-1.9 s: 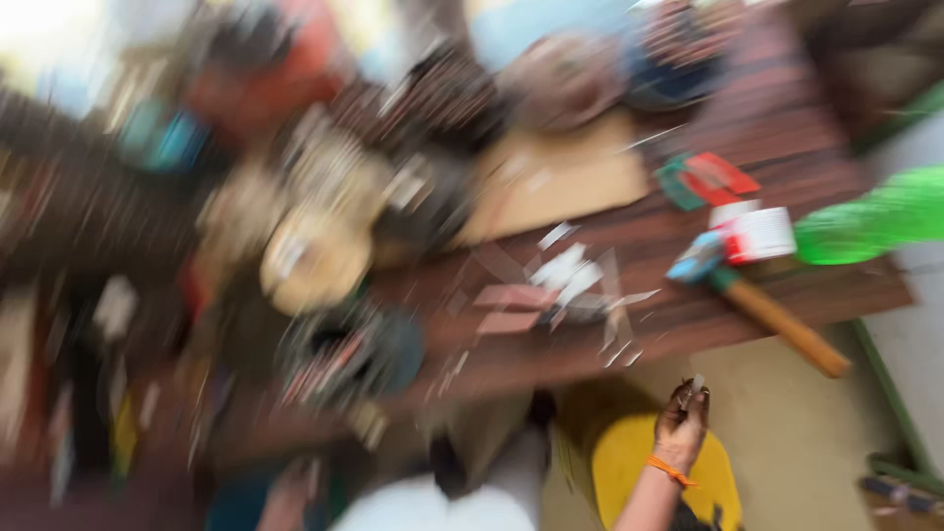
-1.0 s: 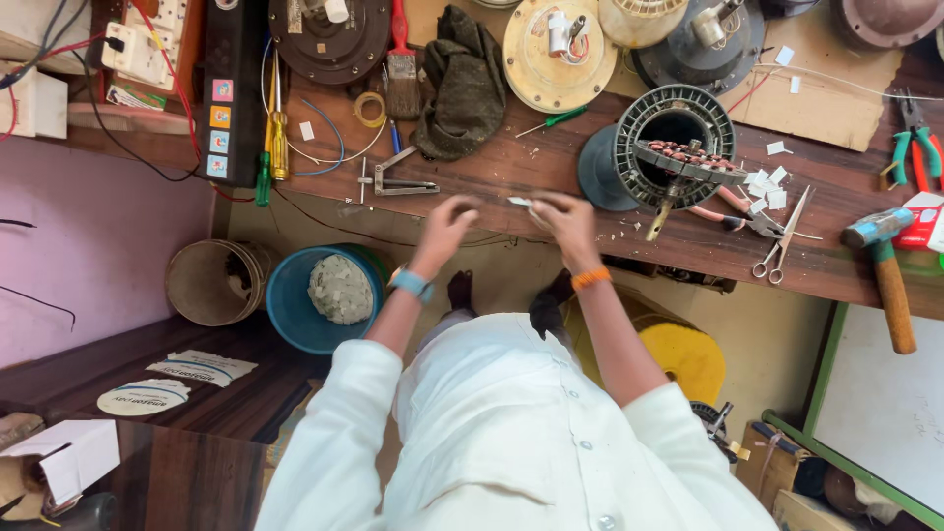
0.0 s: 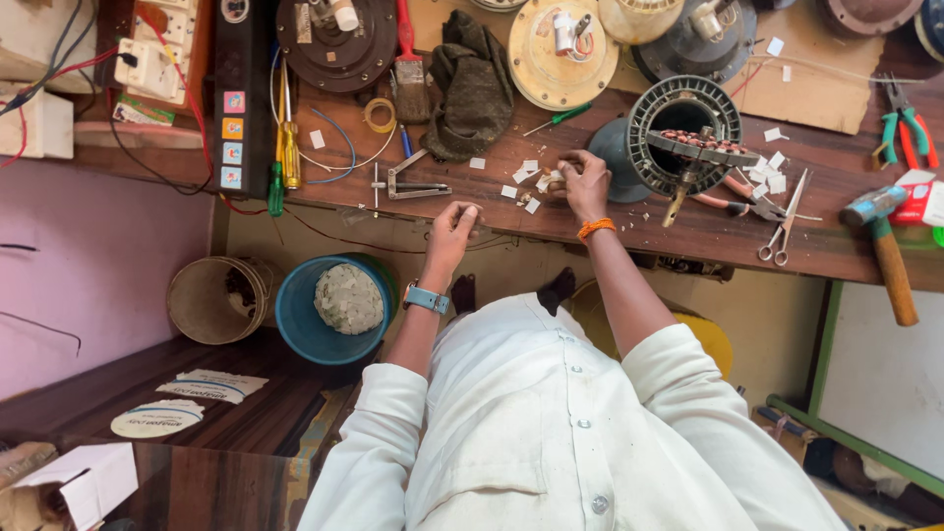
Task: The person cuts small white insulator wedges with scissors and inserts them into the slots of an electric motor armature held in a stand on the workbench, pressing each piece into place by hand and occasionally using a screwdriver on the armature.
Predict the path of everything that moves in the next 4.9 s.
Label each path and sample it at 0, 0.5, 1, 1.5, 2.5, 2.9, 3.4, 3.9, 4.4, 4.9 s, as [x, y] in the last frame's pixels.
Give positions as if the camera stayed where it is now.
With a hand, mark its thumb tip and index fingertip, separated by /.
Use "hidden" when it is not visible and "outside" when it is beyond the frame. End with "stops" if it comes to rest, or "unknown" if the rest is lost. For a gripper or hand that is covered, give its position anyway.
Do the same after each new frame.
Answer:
steel scissors: [786, 223] [786, 223] [786, 223] [786, 223] [793, 233] [864, 191] [755, 174] [717, 185] [629, 219] [636, 209]
small white insulator wedge: hidden hidden [555, 209] [561, 242] [547, 202] [570, 171] [655, 196] [651, 187] [627, 163] [631, 158]
left hand: [480, 188]/[491, 195] [527, 198]/[528, 173] [560, 201]/[560, 197] [563, 243]/[560, 229] [547, 193]/[542, 181] [563, 167]/[564, 150] [652, 188]/[633, 134] [650, 186]/[648, 176] [624, 153]/[619, 147] [630, 152]/[627, 146]
right hand: [548, 138]/[548, 130] [540, 164]/[574, 126] [564, 200]/[551, 193] [563, 237]/[574, 234] [786, 250]/[827, 229] [796, 214]/[795, 201] [678, 204]/[673, 184] [665, 215]/[666, 196] [645, 286]/[606, 252] [653, 278]/[615, 247]

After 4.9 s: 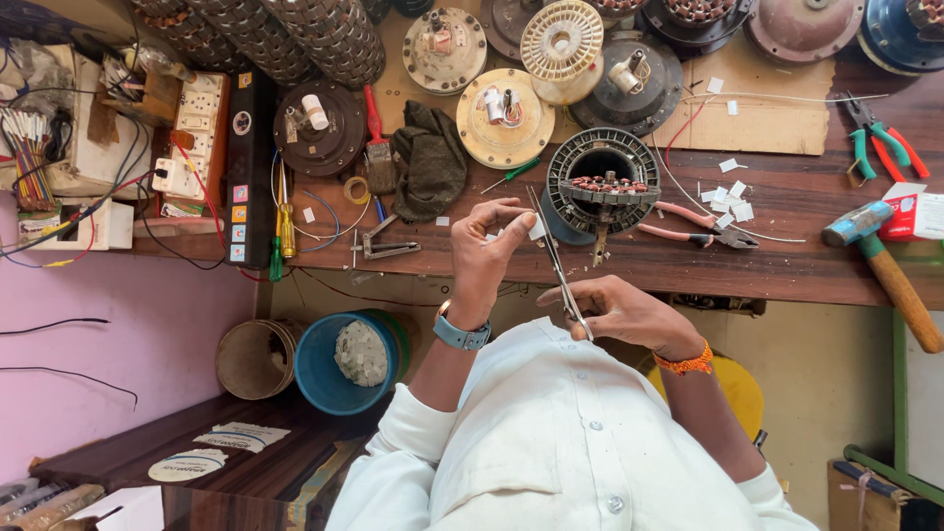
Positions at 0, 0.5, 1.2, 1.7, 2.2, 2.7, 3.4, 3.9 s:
steel scissors: [559, 268] [560, 266] [635, 198] [622, 213] [584, 216] [538, 266] [540, 261] [572, 245]
small white insulator wedge: [535, 227] [535, 225] [526, 229] [554, 257] [550, 256] [513, 219] [512, 222] [505, 205]
left hand: [532, 222]/[531, 216] [531, 219]/[530, 216] [534, 233]/[528, 207] [552, 263]/[553, 253] [535, 261]/[539, 247] [505, 214]/[507, 208] [504, 214]/[508, 208] [496, 207]/[498, 202]
right hand: [569, 333]/[540, 304] [571, 331]/[545, 306] [576, 256]/[574, 220] [564, 264]/[564, 245] [540, 260]/[549, 241] [549, 327]/[525, 295] [557, 322]/[538, 310] [565, 304]/[557, 288]

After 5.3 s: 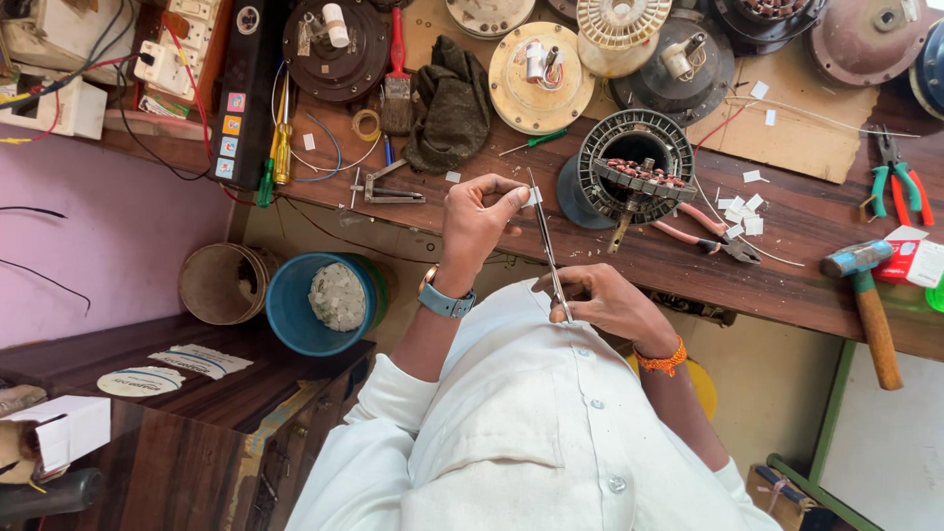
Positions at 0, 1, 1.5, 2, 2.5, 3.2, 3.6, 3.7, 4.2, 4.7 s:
steel scissors: [550, 254] [776, 314] [800, 288] stops
small white insulator wedge: [533, 196] [532, 204] [600, 247] [597, 244] [607, 248] [627, 242] [629, 241] [622, 245] [599, 260] [602, 258]
left hand: [523, 190]/[527, 190] [529, 208]/[527, 205] [588, 243]/[585, 243] [590, 240]/[592, 242] [602, 250]/[602, 241] [623, 247]/[627, 235] [624, 242]/[627, 232] [615, 244]/[618, 234] [591, 259]/[590, 258] [597, 257]/[593, 253]
right hand: [549, 320]/[538, 296] [743, 313]/[765, 312] [685, 258]/[679, 237] [603, 251]/[609, 243] [614, 254]/[618, 243] [639, 246]/[632, 239] [630, 245]/[641, 234] [622, 247]/[635, 236] [604, 264]/[615, 261] [606, 264]/[614, 253]

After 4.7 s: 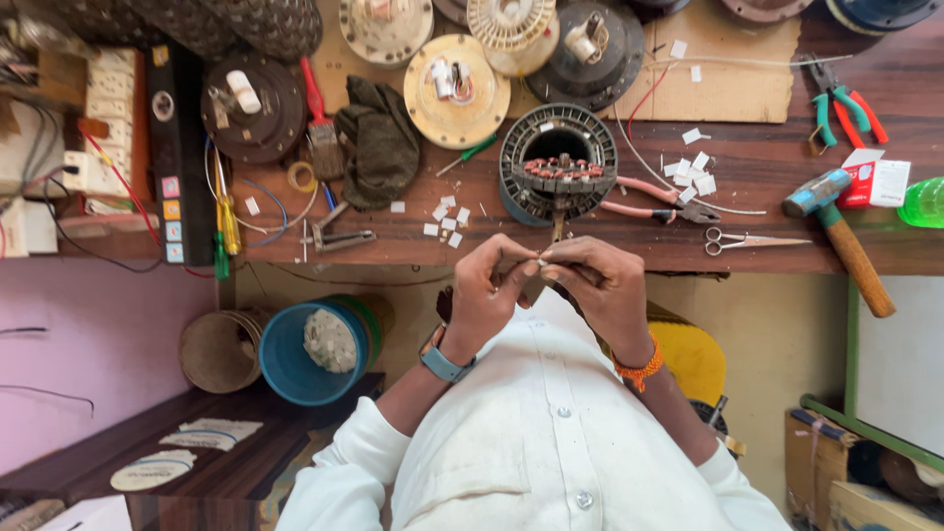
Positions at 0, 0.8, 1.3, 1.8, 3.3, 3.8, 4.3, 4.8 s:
small white insulator wedge: [541, 263] [528, 239] [527, 260] [531, 241] [565, 199] [566, 198] [567, 197] [557, 187]
left hand: [535, 263]/[532, 259] [525, 239]/[521, 235] [526, 273]/[523, 253] [531, 252]/[525, 239] [555, 184]/[565, 139] [557, 179]/[577, 136] [560, 174]/[567, 146] [518, 188]/[545, 158]
right hand: [546, 267]/[550, 255] [532, 247]/[529, 239] [534, 256]/[535, 253] [539, 238]/[533, 239] [575, 197]/[578, 193] [581, 189]/[582, 186] [573, 197]/[578, 192] [563, 186]/[567, 181]

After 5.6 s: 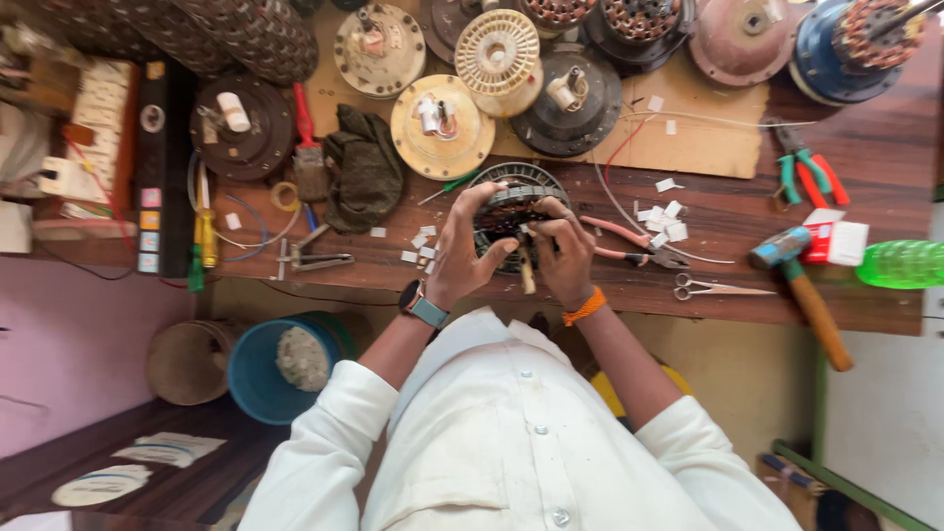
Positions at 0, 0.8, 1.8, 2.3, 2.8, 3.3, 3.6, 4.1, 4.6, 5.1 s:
copper-wound motor armature with shaft: [519, 212] [535, 214] [525, 213] [526, 209] [522, 209] [516, 248] [513, 263] [519, 260] stops
small white insulator wedge: [529, 229] [530, 234] [533, 212] [536, 208] hidden hidden hidden hidden hidden hidden
left hand: [513, 231]/[496, 182] [525, 218]/[518, 197] [527, 218]/[529, 181] [532, 215]/[531, 177] [530, 215]/[532, 174] [523, 261]/[528, 230] [520, 278]/[513, 239] [526, 270]/[507, 245] [528, 267]/[506, 248] [521, 275]/[518, 248]
right hand: [532, 227]/[537, 225] [539, 230]/[549, 230] [542, 217]/[544, 210] [547, 217]/[544, 209] [549, 222]/[534, 206] [531, 253]/[546, 237] [531, 281]/[536, 239] [525, 272]/[533, 244] [526, 265]/[535, 245] [537, 270]/[545, 240]

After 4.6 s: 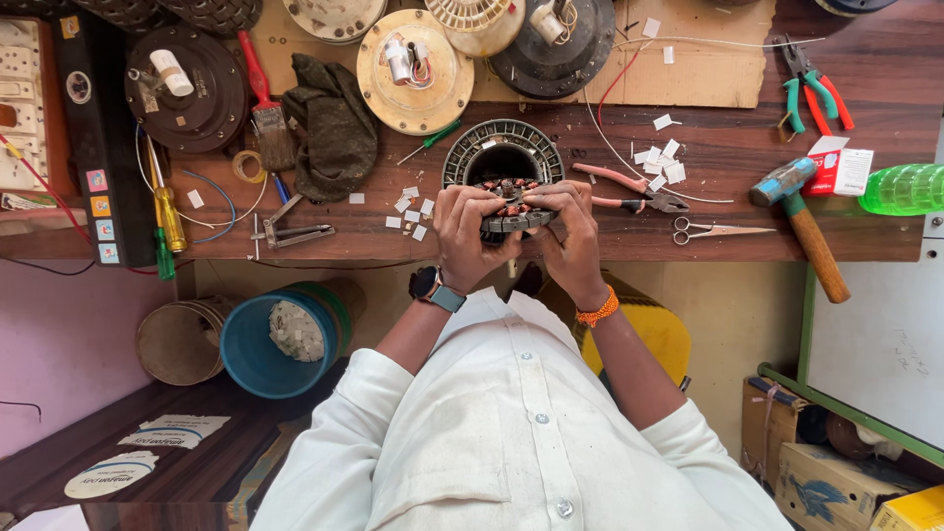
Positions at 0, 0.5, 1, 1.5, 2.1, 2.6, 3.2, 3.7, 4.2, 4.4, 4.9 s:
copper-wound motor armature with shaft: [515, 214] [517, 217] [517, 211] [512, 202] [505, 186] stops
left hand: [522, 223]/[498, 205] [515, 233]/[510, 204] [514, 224]/[516, 210] [466, 223]/[501, 192] [369, 234]/[367, 227] [391, 238]/[388, 223] [399, 190]/[387, 159] [402, 181]/[387, 155] [411, 170]/[392, 146] [383, 170]/[355, 139] [413, 261]/[410, 246]
right hand: [520, 222]/[528, 199] [531, 226]/[538, 192] [533, 219]/[530, 190] [602, 223]/[598, 208] [644, 227]/[639, 220] [593, 227]/[586, 222] [585, 204]/[580, 200] [590, 195]/[585, 191] [603, 209]/[598, 204] [603, 228]/[604, 217] [570, 264]/[566, 255]

